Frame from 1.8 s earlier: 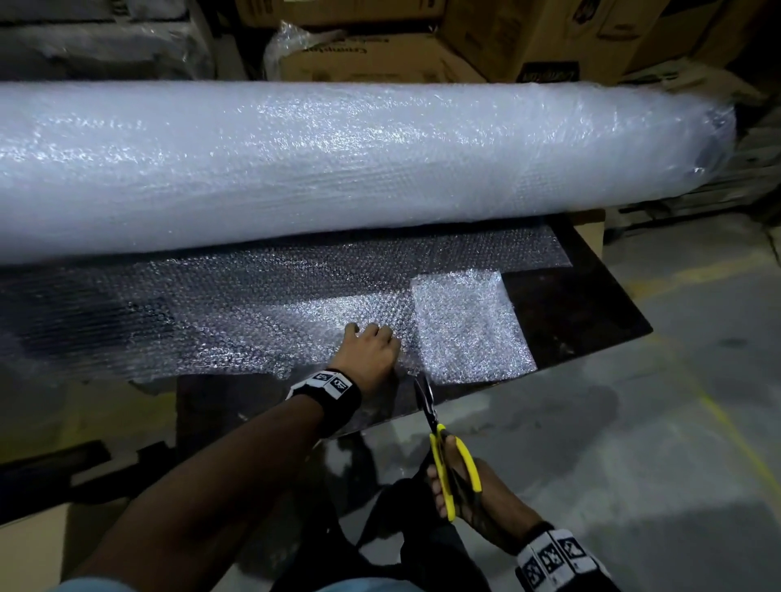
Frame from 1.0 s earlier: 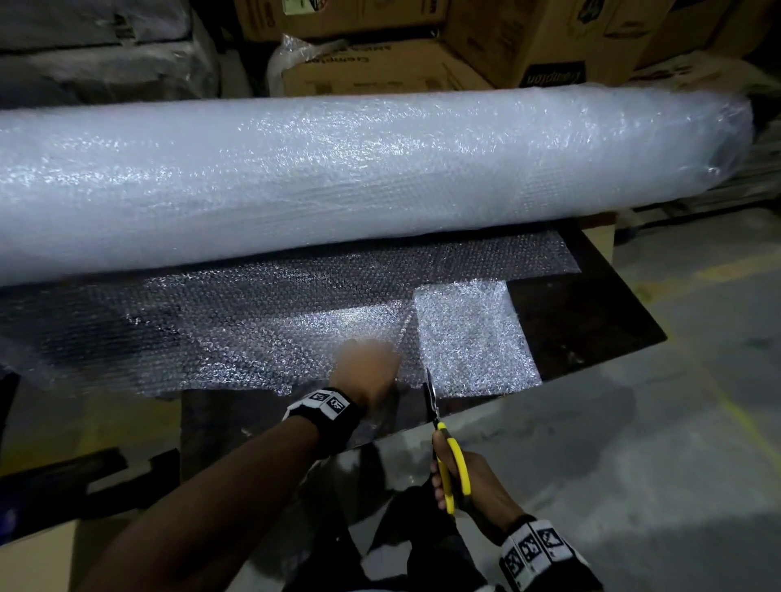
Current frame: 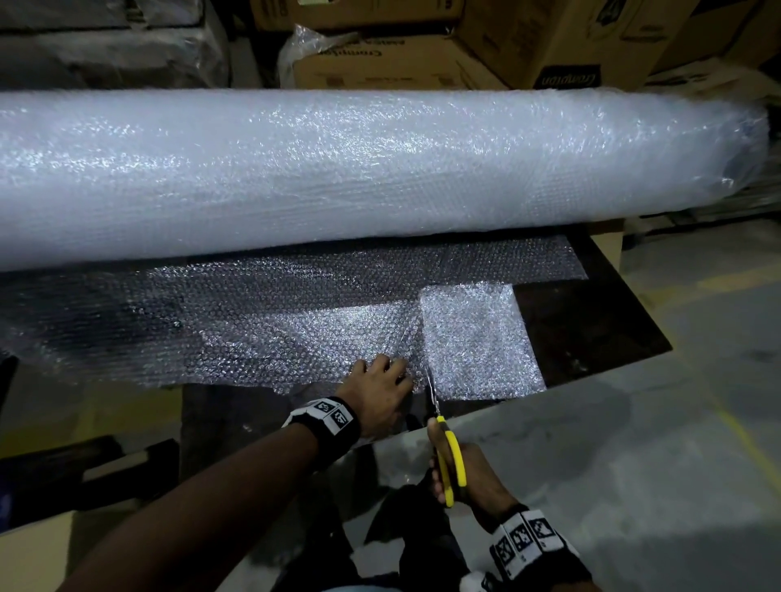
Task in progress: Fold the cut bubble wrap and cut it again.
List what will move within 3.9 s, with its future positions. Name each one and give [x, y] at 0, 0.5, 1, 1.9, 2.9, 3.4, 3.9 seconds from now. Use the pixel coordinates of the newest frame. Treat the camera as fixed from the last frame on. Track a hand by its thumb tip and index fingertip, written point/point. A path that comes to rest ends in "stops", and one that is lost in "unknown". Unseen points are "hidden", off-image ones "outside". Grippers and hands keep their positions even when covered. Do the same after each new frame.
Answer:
yellow-handled scissors: [441, 425] [438, 414] [442, 416] [444, 406] [447, 399] stops
left hand: [400, 411]/[405, 376] [403, 407]/[404, 376] [410, 378]/[410, 364] [409, 374]/[413, 354] [408, 391]/[411, 376] [408, 392]/[411, 378] [413, 387]/[413, 378]
right hand: [423, 422]/[430, 469] [422, 409]/[436, 461] [428, 413]/[435, 462] [431, 404]/[437, 449] [436, 394]/[442, 440] [436, 391]/[445, 435] [435, 388]/[446, 431]

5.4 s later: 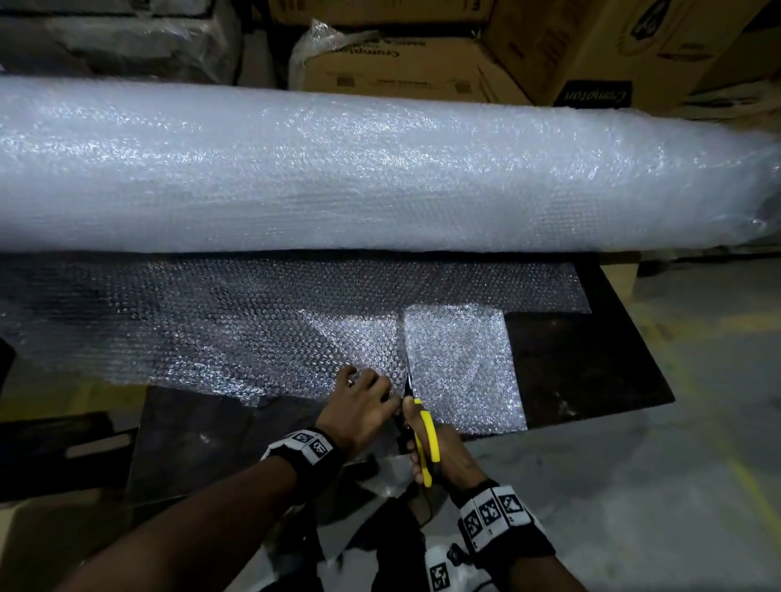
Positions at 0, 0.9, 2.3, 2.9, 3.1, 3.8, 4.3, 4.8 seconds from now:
yellow-handled scissors: [419, 411] [416, 404] [412, 388] [414, 385] [413, 384] [424, 392] [420, 381] [417, 370]
left hand: [385, 409]/[385, 401] [369, 408]/[370, 384] [369, 413]/[373, 398] [369, 415]/[372, 401] [370, 412]/[369, 400] [384, 473]/[401, 423] [387, 476]/[399, 432] [387, 477]/[397, 435]
right hand: [401, 398]/[406, 448] [398, 391]/[400, 442] [399, 377]/[401, 427] [398, 361]/[396, 421] [396, 373]/[403, 421] [409, 371]/[415, 430] [402, 363]/[411, 419] [404, 355]/[407, 409]

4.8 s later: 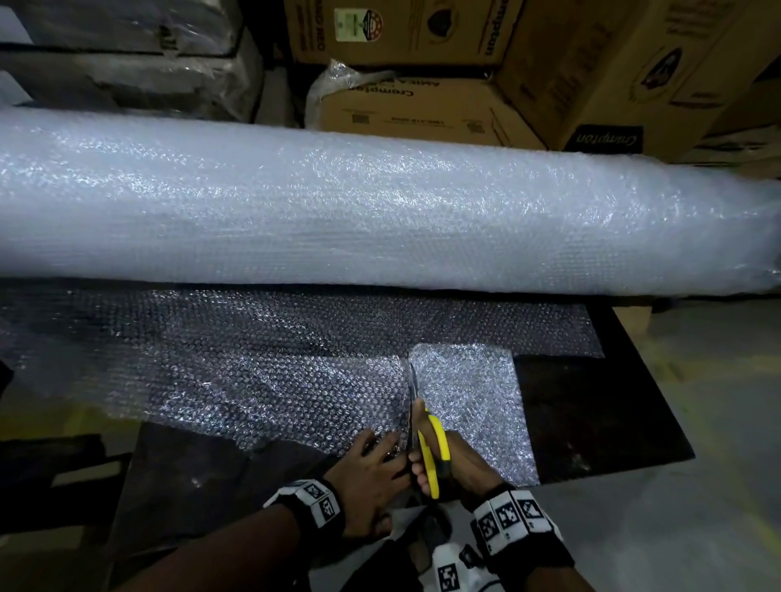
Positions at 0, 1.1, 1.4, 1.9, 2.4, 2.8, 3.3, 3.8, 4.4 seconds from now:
yellow-handled scissors: [425, 419] [421, 403] [422, 400] [427, 407] [422, 406] [429, 414] [433, 411] [427, 406] [423, 395]
left hand: [388, 534]/[400, 485] [386, 536]/[407, 476] [383, 543]/[406, 481] [397, 468]/[392, 455] [389, 444]/[399, 392] [395, 458]/[397, 417] [400, 484]/[415, 427] [384, 490]/[398, 447] [381, 492]/[397, 447]
right hand: [411, 403]/[412, 461] [407, 382]/[408, 441] [402, 390]/[411, 440] [417, 380]/[411, 441] [413, 385]/[406, 436] [419, 392]/[418, 443] [424, 384]/[423, 441] [421, 381]/[416, 436] [408, 384]/[410, 431]

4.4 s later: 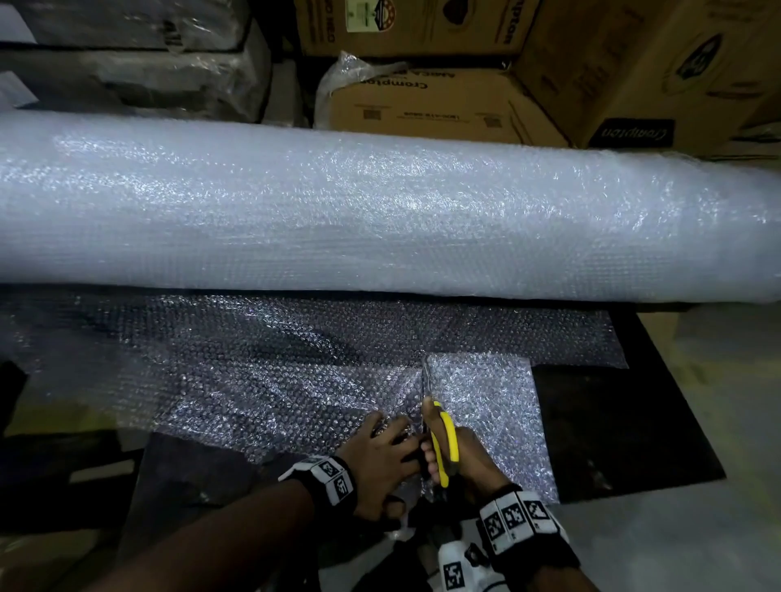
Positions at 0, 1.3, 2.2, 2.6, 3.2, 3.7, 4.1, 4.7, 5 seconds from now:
yellow-handled scissors: [437, 410] [440, 421] [450, 424] [447, 444] [443, 445] [438, 440] [437, 449] [436, 429] [434, 423]
left hand: [392, 509]/[409, 460] [394, 506]/[419, 456] [395, 496]/[424, 465] [399, 423]/[389, 397] [397, 470]/[394, 433] [399, 433]/[400, 421] [401, 431]/[397, 418] [399, 436]/[397, 423] [392, 439]/[393, 425]
right hand: [422, 399]/[423, 448] [431, 399]/[429, 456] [442, 396]/[439, 455] [438, 418]/[439, 474] [433, 420]/[430, 476] [431, 415]/[418, 472] [430, 430]/[416, 487] [424, 403]/[413, 460] [423, 400]/[416, 453]

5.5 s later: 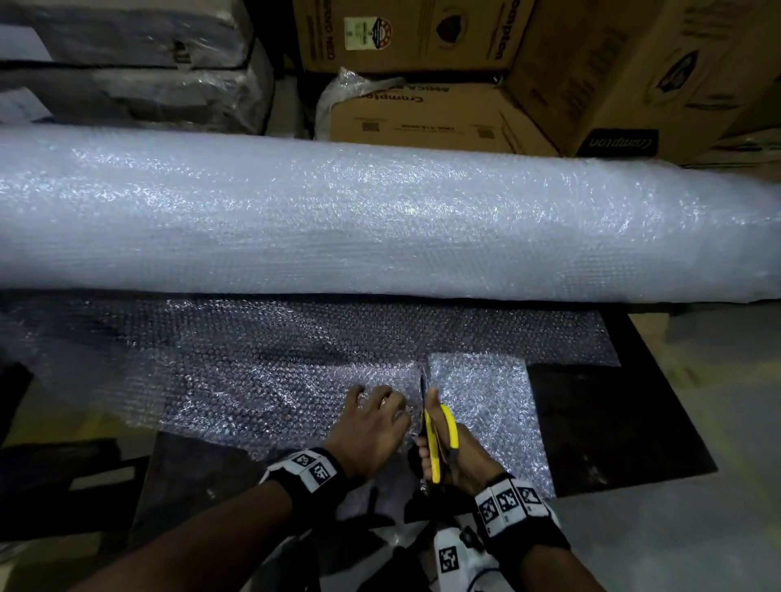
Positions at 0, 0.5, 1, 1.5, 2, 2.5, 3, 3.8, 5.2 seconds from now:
yellow-handled scissors: [434, 413] [432, 405] [432, 400] [432, 399] [430, 399] [434, 420] [507, 422] [542, 403] [516, 337]
left hand: [392, 431]/[392, 421] [393, 435]/[394, 424] [390, 443]/[396, 422] [390, 442]/[393, 424] [388, 440]/[390, 424] [386, 444]/[387, 426] [441, 472]/[440, 427] [489, 462]/[472, 422] [485, 422]/[466, 372]
right hand: [427, 388]/[419, 442] [424, 378]/[417, 433] [421, 375]/[419, 426] [418, 378]/[421, 422] [423, 378]/[418, 426] [427, 395]/[422, 451] [479, 415]/[478, 450] [527, 415]/[538, 439] [536, 348]/[534, 360]

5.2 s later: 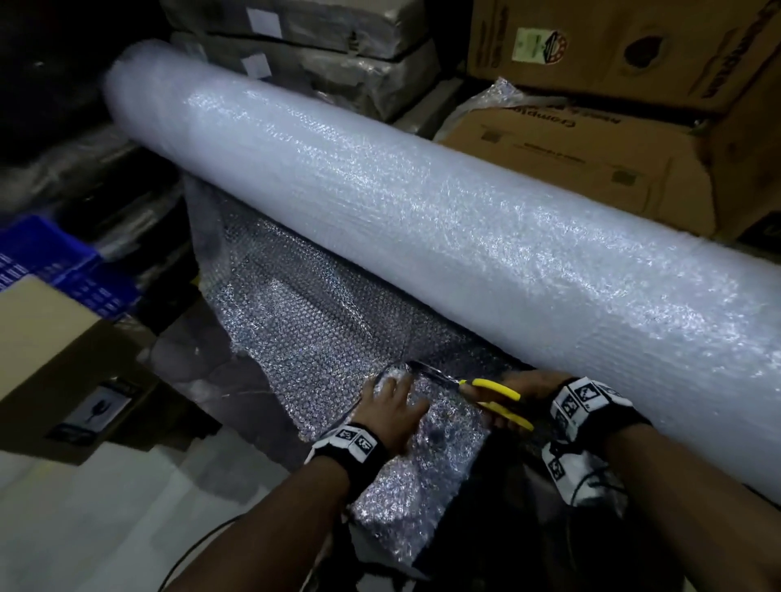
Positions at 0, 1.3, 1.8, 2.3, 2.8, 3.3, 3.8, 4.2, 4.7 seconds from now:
yellow-handled scissors: [467, 385] [444, 382] [473, 396] [515, 500] [516, 545] [514, 527] [507, 520] [501, 529] [501, 529]
folded bubble wrap square: [415, 464] [415, 464] [415, 464] [415, 464] [415, 464] [415, 464] [415, 464] [409, 452] [391, 446]
left hand: [404, 448]/[421, 394] [402, 453]/[418, 394] [406, 448]/[409, 387] [408, 447]/[408, 399] [354, 479]/[382, 436] [347, 482]/[371, 426] [323, 445]/[335, 398] [274, 413]/[290, 390] [249, 395]/[271, 370]
right hand: [464, 400]/[487, 425] [438, 395]/[464, 412] [466, 427]/[484, 443] [493, 526]/[511, 571] [497, 575]/outside [494, 568]/[524, 571] [459, 537]/[468, 543] [413, 469]/[457, 508] [397, 479]/[394, 502]

